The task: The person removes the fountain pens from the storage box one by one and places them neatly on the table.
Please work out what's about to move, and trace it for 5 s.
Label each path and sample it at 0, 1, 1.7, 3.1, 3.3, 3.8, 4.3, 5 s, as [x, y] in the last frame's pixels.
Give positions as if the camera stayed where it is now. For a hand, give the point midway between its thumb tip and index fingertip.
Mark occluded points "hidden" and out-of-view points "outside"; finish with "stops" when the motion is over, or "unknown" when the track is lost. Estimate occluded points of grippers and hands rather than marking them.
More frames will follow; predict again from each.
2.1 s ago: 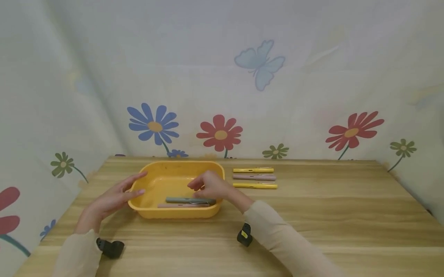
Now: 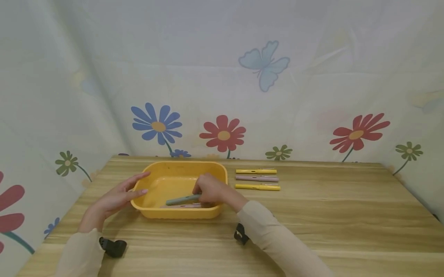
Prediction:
light blue fountain pen: [189, 199] [202, 181] [228, 178] [258, 191] stops
right hand: [198, 197] [210, 179] [234, 178] [261, 191] [260, 192] [259, 193] [260, 194] [254, 190]

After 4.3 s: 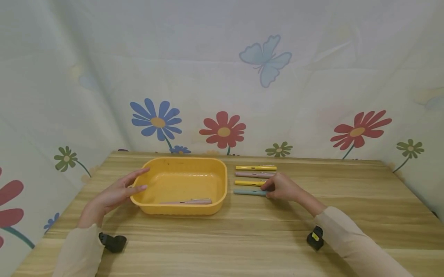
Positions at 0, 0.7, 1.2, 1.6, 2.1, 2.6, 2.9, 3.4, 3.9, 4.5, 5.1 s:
pink fountain pen: [187, 202] [187, 202] [187, 202] [187, 202] [187, 202] [187, 202] [187, 202] [188, 202] [187, 199] [186, 199] [185, 189]
right hand: [259, 191] [254, 187] [238, 182] [220, 180] [196, 189] [193, 196] [191, 199] [191, 199] [192, 196] [194, 197] [197, 185]

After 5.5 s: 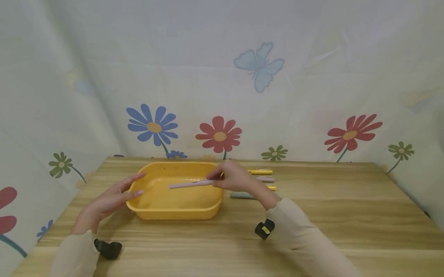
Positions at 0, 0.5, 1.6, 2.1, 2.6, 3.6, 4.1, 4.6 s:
pink fountain pen: [194, 184] [222, 180] [257, 200] [257, 205] stops
right hand: [206, 181] [233, 180] [264, 199] [263, 203] [261, 205] [261, 204] [257, 197] [231, 190]

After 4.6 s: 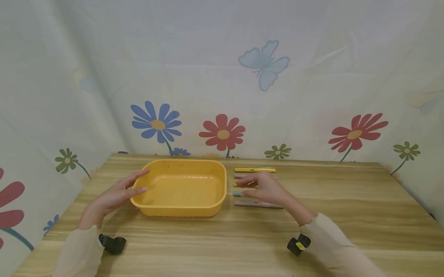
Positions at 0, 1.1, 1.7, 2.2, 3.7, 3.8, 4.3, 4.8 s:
pink fountain pen: hidden hidden hidden [184, 204] [188, 194] [188, 194] [188, 191] [194, 184]
right hand: [234, 188] [185, 199] [185, 206] [187, 200] [192, 196] [193, 196] [192, 187] [201, 179]

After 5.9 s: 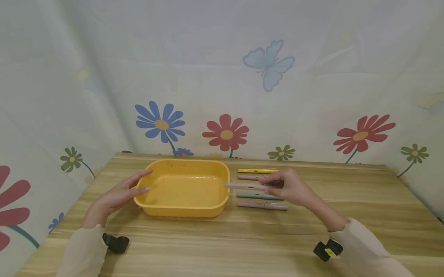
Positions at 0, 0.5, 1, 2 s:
pink fountain pen: [252, 187] [263, 201] [262, 213] [263, 216]
right hand: [257, 187] [265, 201] [265, 210] [265, 214]

